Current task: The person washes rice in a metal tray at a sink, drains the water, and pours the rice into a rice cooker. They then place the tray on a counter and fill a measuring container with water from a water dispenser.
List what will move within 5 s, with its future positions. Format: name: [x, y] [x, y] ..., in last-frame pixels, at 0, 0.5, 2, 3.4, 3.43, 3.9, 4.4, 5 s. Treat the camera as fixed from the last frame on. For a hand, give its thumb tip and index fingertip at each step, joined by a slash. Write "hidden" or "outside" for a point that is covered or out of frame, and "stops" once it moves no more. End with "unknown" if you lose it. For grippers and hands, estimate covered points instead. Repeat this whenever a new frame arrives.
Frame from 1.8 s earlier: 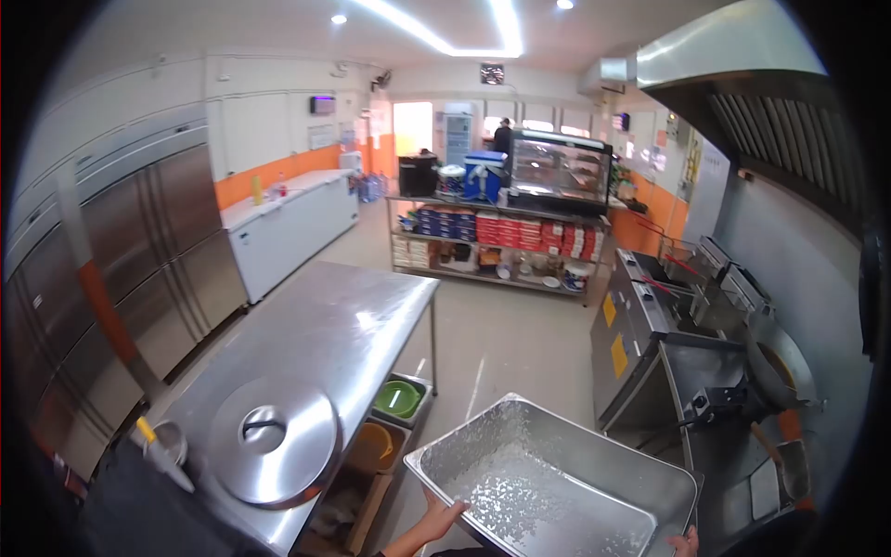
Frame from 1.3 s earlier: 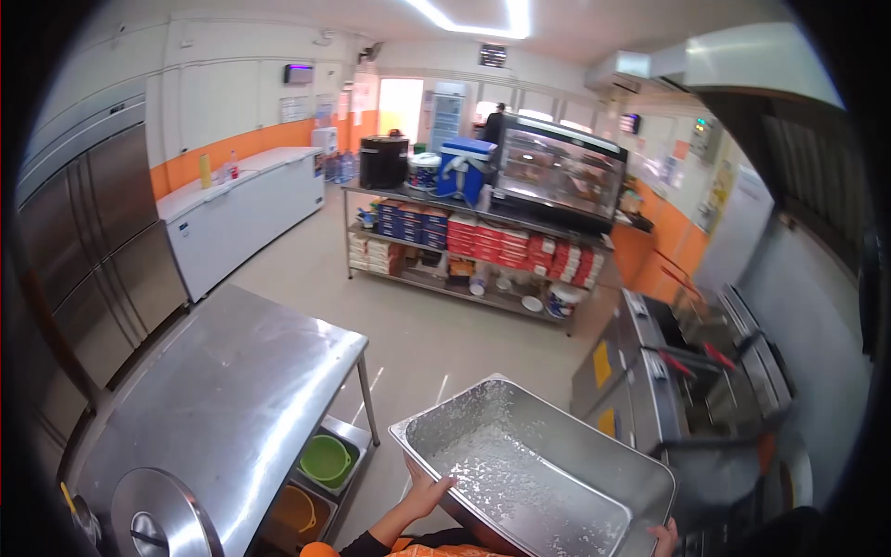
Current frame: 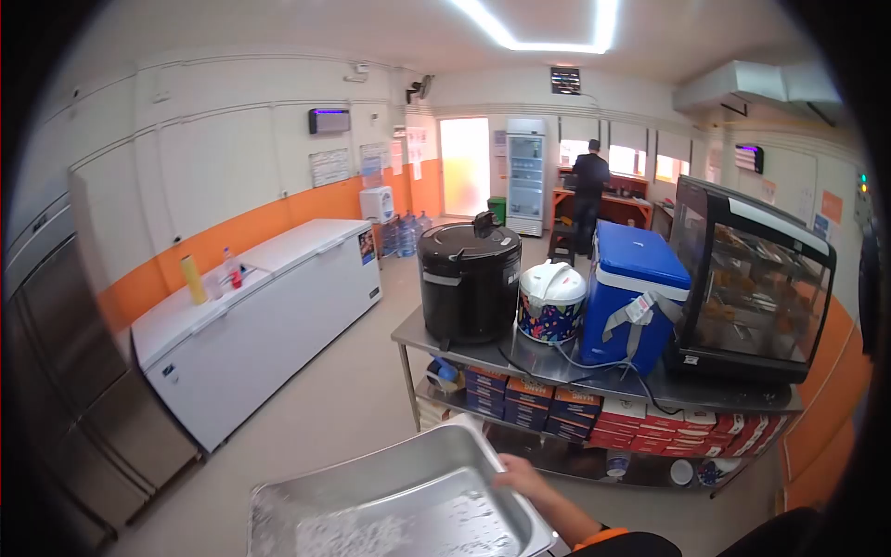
stainless steel tray: [397, 508] [312, 413] [332, 268] [349, 196] stops
clear plastic measuring jug: [214, 285] [214, 285] [214, 285] [257, 230] [261, 231] [362, 214] [389, 213] [403, 207]
left hand: [338, 551]/[337, 547] [276, 368]/[277, 370] [301, 237]/[295, 236] [278, 215]/[276, 217] [278, 215]/[276, 217] [357, 200]/[357, 199] [389, 202]/[388, 203] [400, 200]/[400, 200]
right hand: [492, 484]/[484, 469] [350, 358]/[351, 354] [351, 224]/[352, 221] [350, 201]/[358, 202] [350, 201]/[358, 202] [374, 173]/[374, 175] [399, 168]/[398, 170] [409, 198]/[410, 202]

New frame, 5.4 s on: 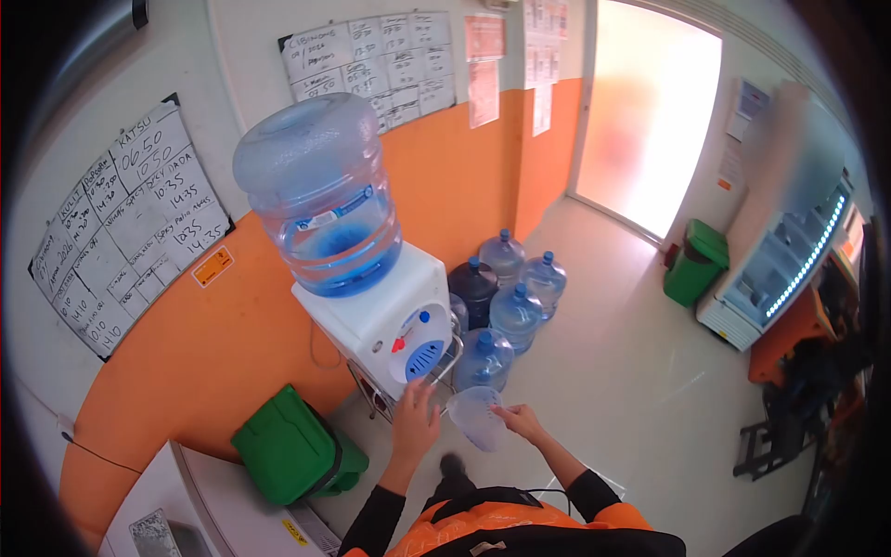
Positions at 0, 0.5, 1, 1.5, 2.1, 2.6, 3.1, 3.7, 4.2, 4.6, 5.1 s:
clear plastic measuring jug: [476, 416] [440, 325] [441, 313] stops
left hand: [440, 410]/[433, 387] [431, 313]/[430, 269] [422, 290]/[429, 266] [422, 288]/[426, 259] [419, 286]/[424, 255] unknown
right hand: [494, 409]/[505, 426] [449, 336]/[456, 351] [456, 327]/[464, 339] stops

